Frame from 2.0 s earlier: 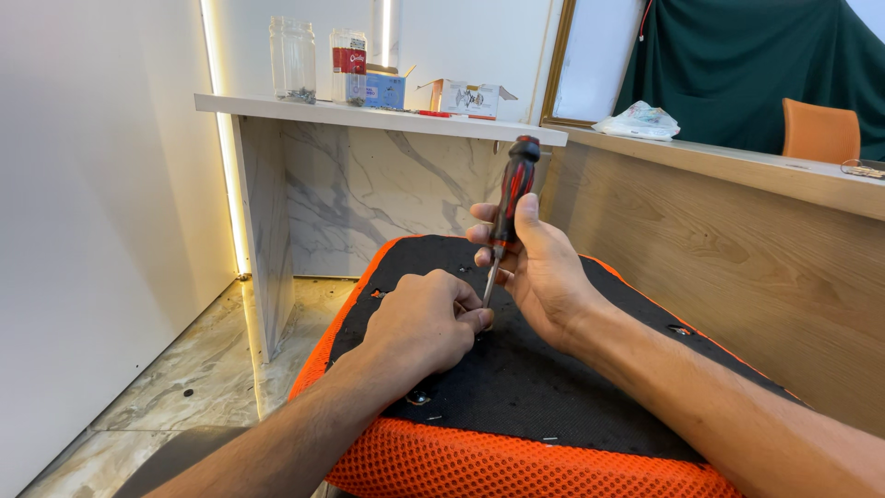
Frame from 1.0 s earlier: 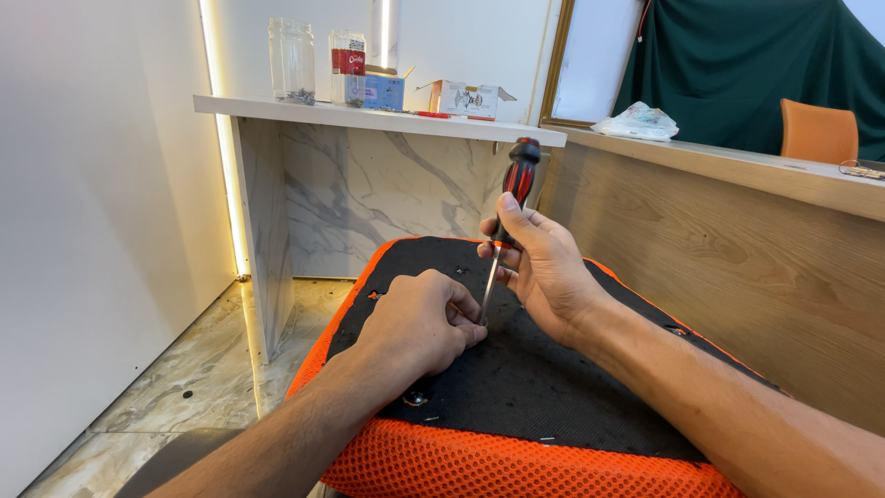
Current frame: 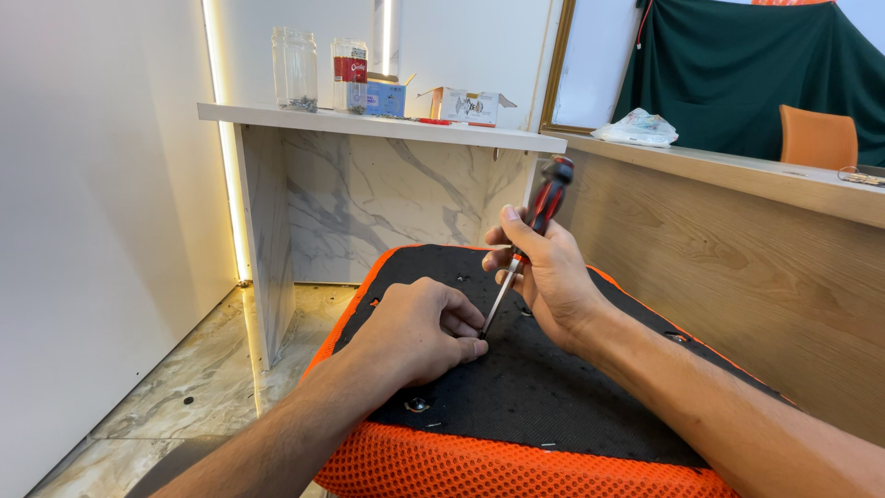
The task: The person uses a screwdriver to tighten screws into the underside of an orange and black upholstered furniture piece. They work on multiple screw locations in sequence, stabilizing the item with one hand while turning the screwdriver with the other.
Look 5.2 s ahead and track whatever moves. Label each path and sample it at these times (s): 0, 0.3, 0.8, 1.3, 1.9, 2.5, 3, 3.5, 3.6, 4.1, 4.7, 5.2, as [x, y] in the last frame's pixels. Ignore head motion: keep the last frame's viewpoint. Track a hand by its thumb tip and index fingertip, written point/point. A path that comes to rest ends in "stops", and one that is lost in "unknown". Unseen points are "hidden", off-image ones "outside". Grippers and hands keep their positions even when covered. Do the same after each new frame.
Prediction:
red and black screwdriver: [527, 243] [505, 238] [501, 237] [507, 241] [505, 248] [505, 241] [517, 233] [529, 239] [526, 246] [518, 248] [516, 241] [519, 238]
left hand: [481, 353]/[476, 328] [480, 353]/[473, 323] [487, 348]/[469, 329] [493, 352]/[479, 341] [497, 355]/[469, 334] [500, 358]/[468, 334] stops
right hand: [510, 204]/[498, 226] [518, 206]/[490, 220] [510, 209]/[491, 219] [511, 202]/[488, 228] [534, 204]/[485, 221] [520, 201]/[490, 221] [518, 200]/[503, 216] [529, 200]/[511, 215] [548, 199]/[510, 214] [548, 203]/[506, 216] [540, 201]/[506, 216] [520, 199]/[507, 218]

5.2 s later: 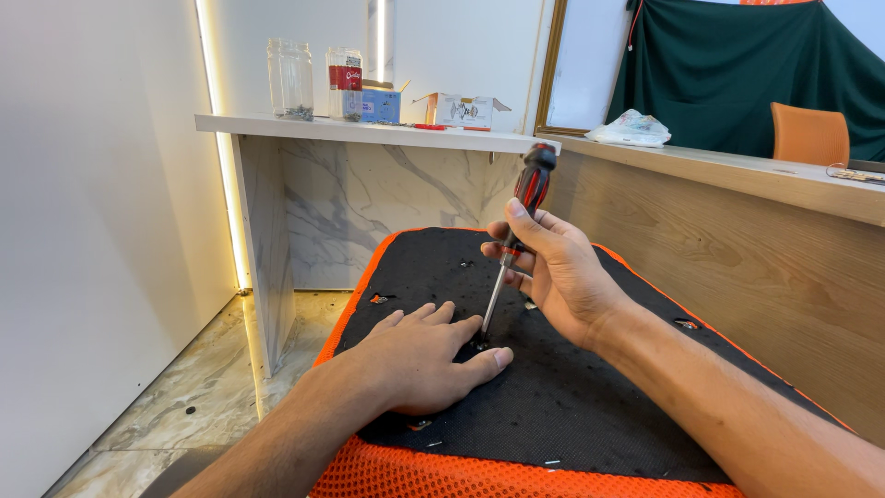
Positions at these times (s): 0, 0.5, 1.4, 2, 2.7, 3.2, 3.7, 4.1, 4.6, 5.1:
red and black screwdriver: [516, 237] [532, 245] [529, 247] [511, 244] [532, 252] [522, 250] [510, 246] [510, 247] [512, 245] [520, 241]
right hand: [516, 199]/[504, 218] [525, 206]/[512, 222] [523, 207]/[509, 224] [534, 208]/[502, 218] [536, 208]/[517, 225] [543, 204]/[510, 221] [536, 208]/[497, 218] [538, 206]/[497, 223] [536, 207]/[501, 218] [532, 197]/[508, 211]

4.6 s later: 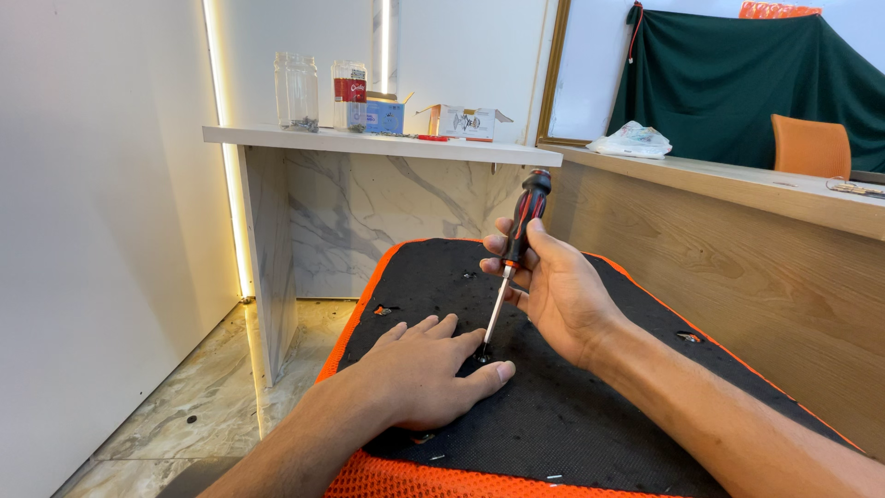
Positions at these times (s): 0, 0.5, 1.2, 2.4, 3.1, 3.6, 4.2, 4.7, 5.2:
left hand: [507, 369]/[478, 333] [506, 368]/[476, 334] [508, 369]/[480, 333] [494, 364]/[484, 346] [474, 357]/[471, 351] [486, 360]/[474, 351] [484, 360]/[473, 349] [483, 357]/[473, 348] [483, 358]/[477, 342]

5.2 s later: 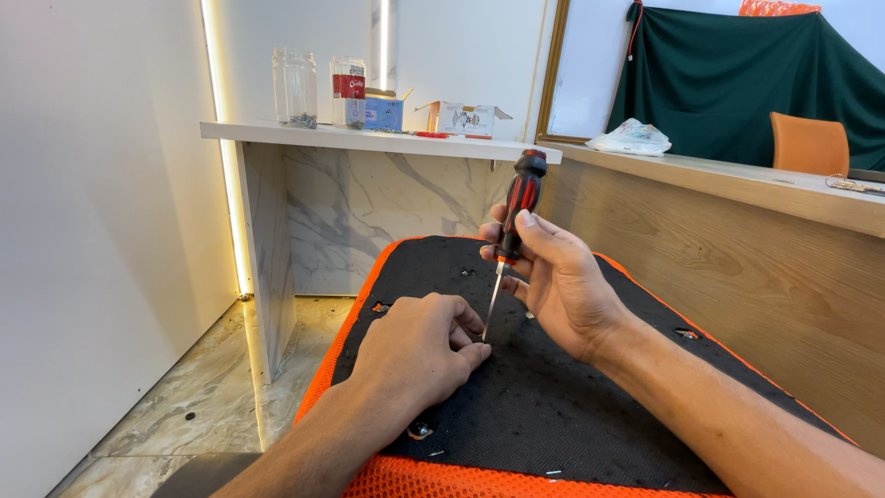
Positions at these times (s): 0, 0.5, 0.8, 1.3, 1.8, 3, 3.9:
red and black screwdriver: [509, 242] [523, 248] [514, 250] [516, 244] [533, 251] [530, 249] [524, 244]
left hand: [483, 356]/[477, 339] [485, 356]/[476, 340] [501, 357]/[476, 331] stops
right hand: [527, 214]/[500, 218] [519, 215]/[501, 228] [537, 215]/[502, 221] [529, 220]/[505, 229] [542, 221]/[519, 241] [553, 212]/[512, 216] [541, 212]/[515, 221]

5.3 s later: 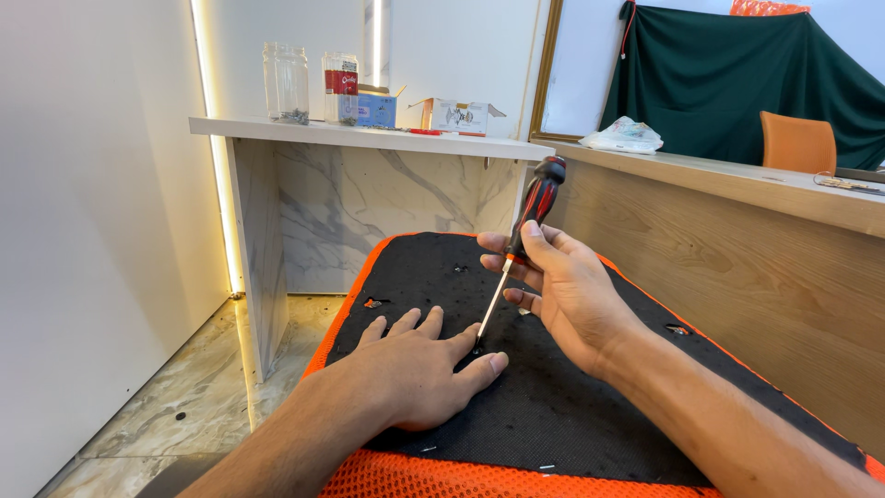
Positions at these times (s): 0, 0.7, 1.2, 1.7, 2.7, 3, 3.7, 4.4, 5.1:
right hand: [534, 222]/[509, 232] [535, 214]/[514, 235] [536, 220]/[496, 231] [547, 211]/[505, 222] [536, 207]/[515, 219] [530, 205]/[512, 219] [540, 213]/[510, 221] [542, 212]/[515, 224] [536, 204]/[515, 216]

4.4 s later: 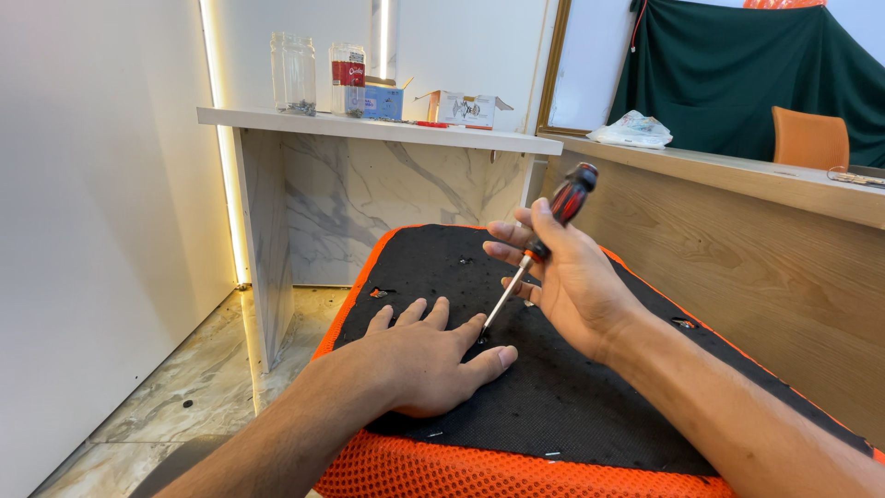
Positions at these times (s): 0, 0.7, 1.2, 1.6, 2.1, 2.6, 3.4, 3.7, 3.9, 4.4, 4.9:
left hand: [510, 352]/[479, 322] [510, 351]/[480, 319] [510, 353]/[480, 318] [509, 354]/[479, 320] [510, 353]/[480, 320] [510, 353]/[480, 321] [509, 354]/[478, 320] [509, 354]/[480, 323] [509, 355]/[480, 322] [511, 353]/[480, 321] [486, 346]/[482, 334]
right hand: [549, 206]/[521, 218] [543, 197]/[522, 210] [554, 205]/[517, 216] [556, 204]/[519, 221] [556, 202]/[523, 203] [545, 205]/[533, 216] [548, 212]/[525, 224] [557, 217]/[525, 223] [541, 212]/[528, 221] [537, 217]/[522, 226] [546, 222]/[534, 234]

